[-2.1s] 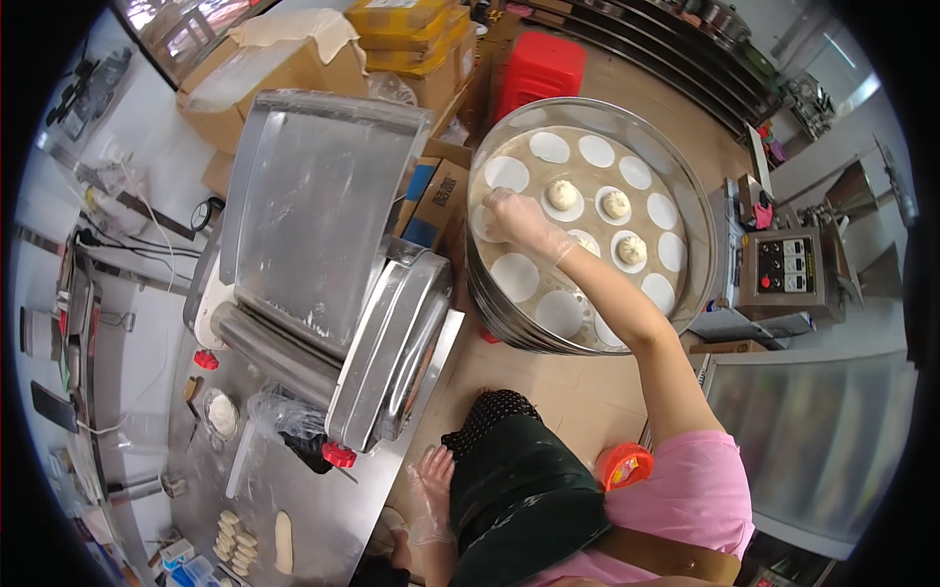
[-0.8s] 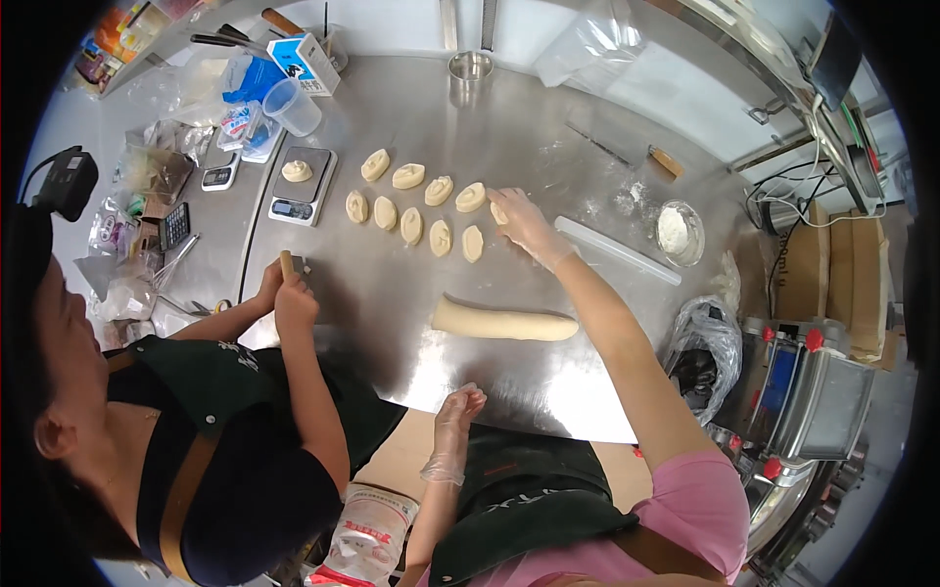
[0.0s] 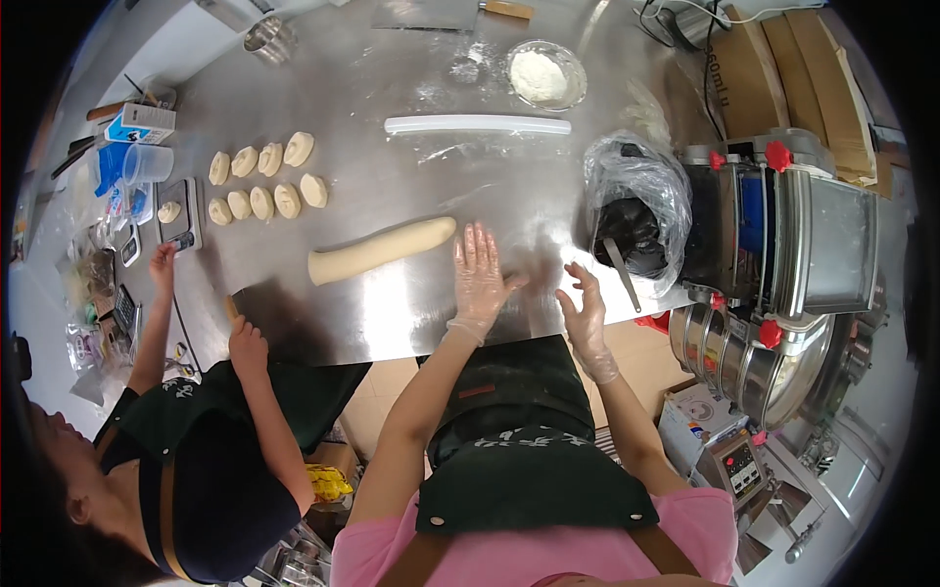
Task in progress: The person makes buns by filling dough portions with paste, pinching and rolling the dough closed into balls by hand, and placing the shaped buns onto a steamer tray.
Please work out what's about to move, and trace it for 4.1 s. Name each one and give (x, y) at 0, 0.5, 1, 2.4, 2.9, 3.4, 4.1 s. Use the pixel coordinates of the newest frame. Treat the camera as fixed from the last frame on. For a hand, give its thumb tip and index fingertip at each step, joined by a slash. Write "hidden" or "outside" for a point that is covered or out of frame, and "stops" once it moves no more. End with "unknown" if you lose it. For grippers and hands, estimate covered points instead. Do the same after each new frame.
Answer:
dough portion for a bun: (414, 224) (470, 279) (494, 296) (562, 262) (605, 259) (603, 251) (611, 260)
left hand: (526, 281)/(489, 231) (419, 271)/(403, 249) (498, 294)/(504, 274) (550, 267)/(554, 242) (590, 237)/(599, 236) (596, 255)/(593, 230) (590, 239)/(603, 231)
right hand: (557, 294)/(574, 266) (477, 271)/(476, 250) (527, 290)/(537, 278) (619, 280)/(613, 268) (610, 315)/(613, 289) (606, 319)/(610, 291) (622, 326)/(624, 297)

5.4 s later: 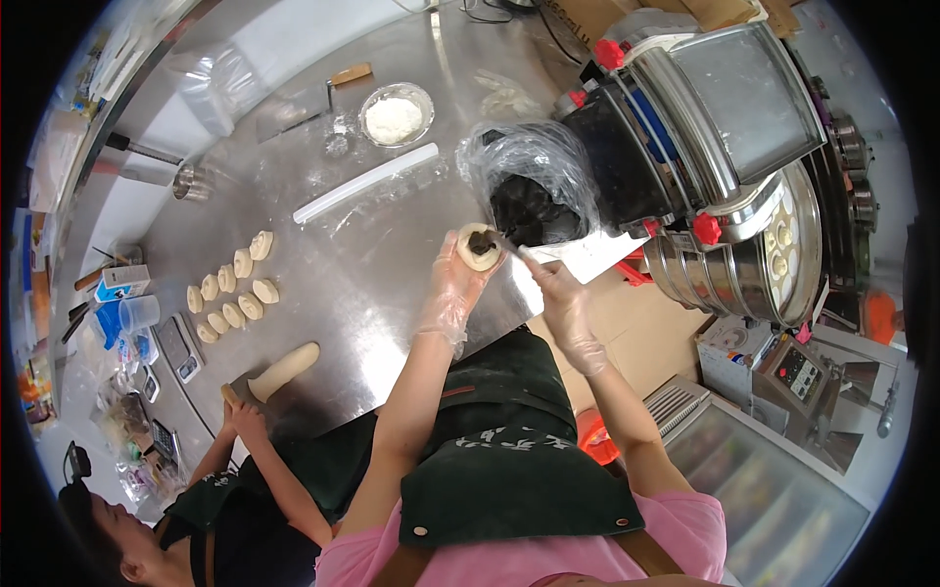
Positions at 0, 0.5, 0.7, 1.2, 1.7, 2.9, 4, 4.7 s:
dough portion for a bun: (479, 247) (489, 247) (493, 240) (470, 248) (504, 256) (440, 272) (458, 255) (448, 264)
flat metal filling spatula: (514, 249) (515, 264) (521, 267) (523, 279) (533, 277) (533, 237) (494, 279) (524, 247)
left hand: (450, 231)/(478, 227) (482, 238)/(492, 225) (500, 248)/(494, 224) (477, 249)/(480, 225) (498, 257)/(509, 233) (442, 273)/(443, 246) (454, 246)/(462, 231) (446, 262)/(453, 241)
right hand: (539, 282)/(525, 256) (533, 299)/(525, 271) (533, 306)/(528, 274) (527, 309)/(526, 269) (556, 312)/(546, 283) (544, 251)/(531, 231) (528, 302)/(511, 276) (518, 271)/(517, 240)

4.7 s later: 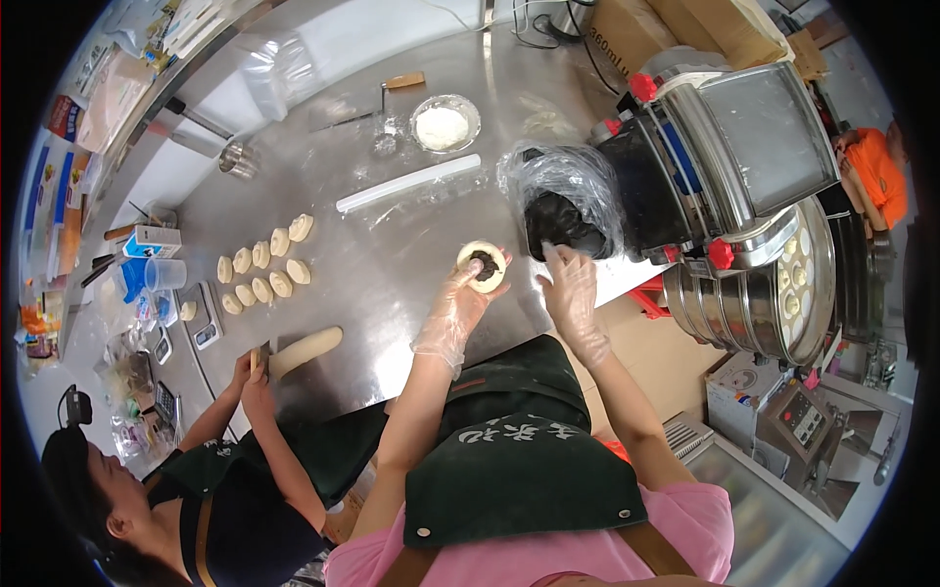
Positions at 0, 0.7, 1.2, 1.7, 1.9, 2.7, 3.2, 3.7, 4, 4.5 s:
left hand: (479, 263)/(487, 246) (484, 280)/(474, 250) (483, 278)/(478, 248) (482, 276)/(480, 249) (475, 277)/(474, 245) (475, 267)/(465, 238) (478, 265)/(478, 240) (472, 260)/(469, 232) (466, 259)/(468, 233) (479, 263)/(475, 222)
right hand: (544, 281)/(547, 252) (498, 297)/(505, 287) (497, 291)/(498, 266) (494, 289)/(494, 270) (491, 286)/(489, 269) (483, 282)/(489, 262) (486, 279)/(490, 263) (483, 273)/(487, 255) (479, 275)/(483, 254) (486, 269)/(486, 253)

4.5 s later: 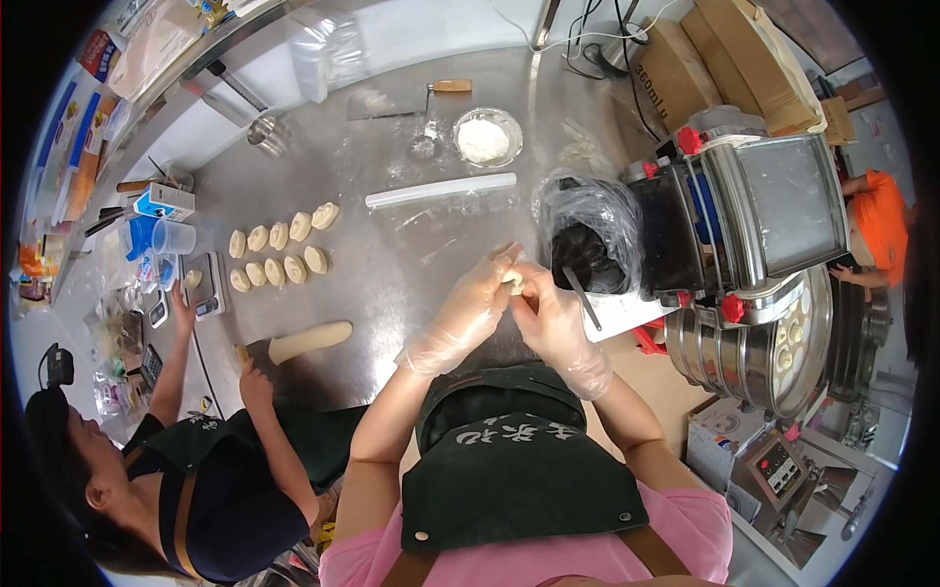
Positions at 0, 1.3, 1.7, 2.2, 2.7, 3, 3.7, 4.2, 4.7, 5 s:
dough portion for a bun: (511, 280) (505, 283) (513, 292) (539, 330) (566, 302) (570, 331) (502, 383) (480, 333) stops
left hand: (512, 286)/(512, 244) (459, 254)/(511, 255) (481, 244)/(528, 265) (560, 257)/(586, 308) (525, 287)/(574, 268) (530, 289)/(586, 291) (479, 351)/(520, 354) (448, 360)/(460, 318) (464, 357)/(462, 312) (472, 344)/(459, 313)
right hand: (517, 292)/(521, 277) (508, 294)/(517, 266) (523, 307)/(526, 291) (564, 343)/(556, 339) (567, 317)/(579, 290) (579, 340)/(582, 328) (503, 393)/(501, 365) (504, 347)/(503, 310) (504, 343)/(496, 303) (500, 340)/(493, 301)

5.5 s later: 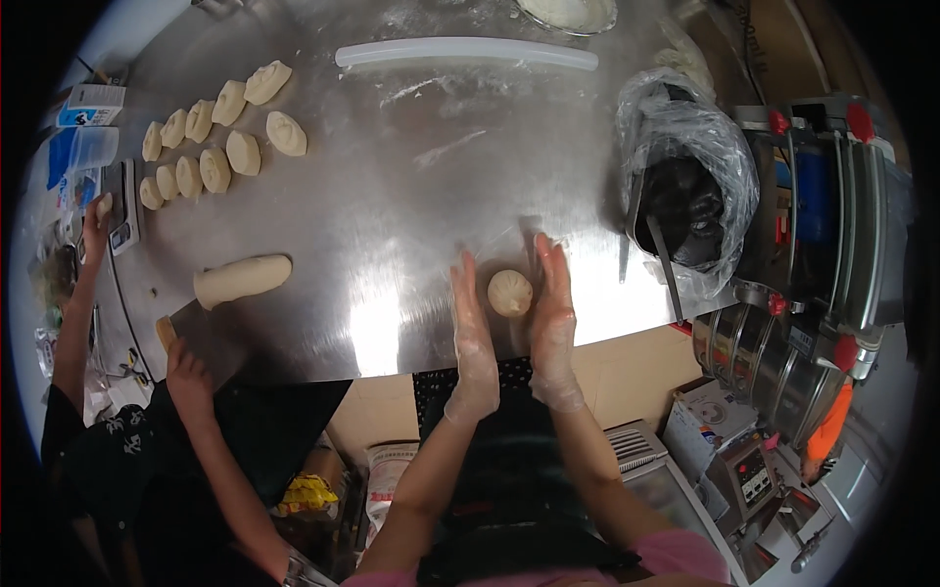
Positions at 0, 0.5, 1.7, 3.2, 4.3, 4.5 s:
dough portion for a bun: (510, 293) (504, 296) (813, 336) hidden hidden hidden
dough portion for a bun: hidden hidden hidden (305, 98) (412, 216) (432, 238)
left hand: (450, 351)/(461, 262) (436, 371)/(433, 294) (581, 295)/(564, 256) (330, 318)/(343, 301) (477, 205)/(423, 159) (355, 228)/(338, 204)
right hand: (570, 301)/(540, 240) (519, 310)/(522, 268) (799, 343)/(816, 325) (343, 111)/(309, 79) (524, 241)/(525, 212) (444, 232)/(438, 206)

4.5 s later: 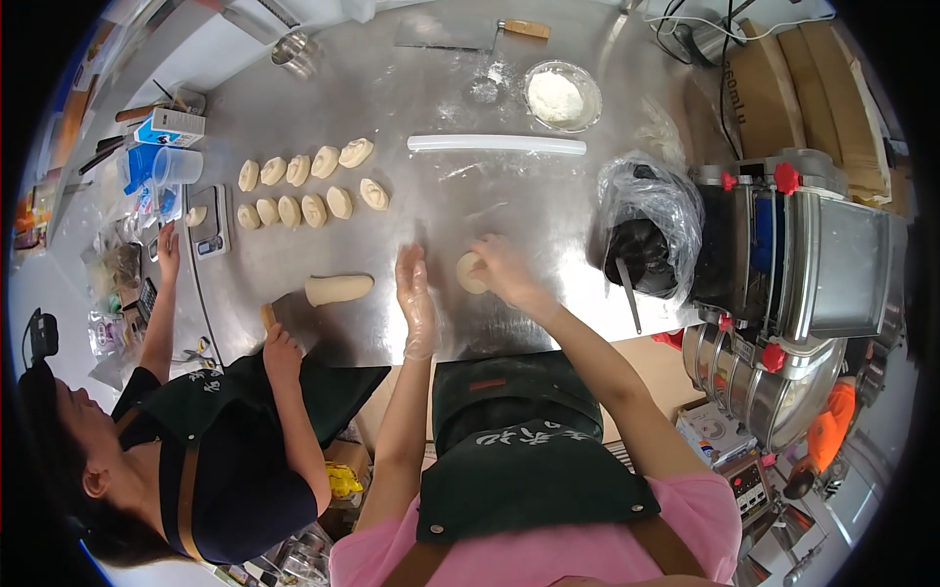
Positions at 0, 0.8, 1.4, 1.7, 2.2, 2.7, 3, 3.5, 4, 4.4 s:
dough portion for a bun: (472, 271) (525, 297) (542, 292) (550, 281) (570, 257) (616, 264) (603, 259) (649, 292) (623, 282) (639, 292)
flat metal filling spatula: hidden (624, 284) (647, 266) (644, 270) (632, 277) (632, 291) (638, 308) (640, 313) (641, 319) (635, 312)
left hand: (423, 263)/(408, 245) (529, 298)/(533, 284) (549, 297)/(549, 276) (551, 289)/(555, 266) (567, 246)/(575, 240) (618, 255)/(630, 252) (602, 254)/(614, 249) (648, 301)/(652, 295) (625, 292)/(630, 266) (638, 296)/(649, 276)
right hand: (480, 268)/(476, 250) (624, 315)/(634, 299) (657, 298)/(658, 271) (648, 286)/(643, 270) (636, 297)/(635, 278) (642, 325)/(641, 305) (628, 330)/(639, 301) (628, 337)/(636, 323) (632, 355)/(642, 332) (621, 350)/(635, 330)

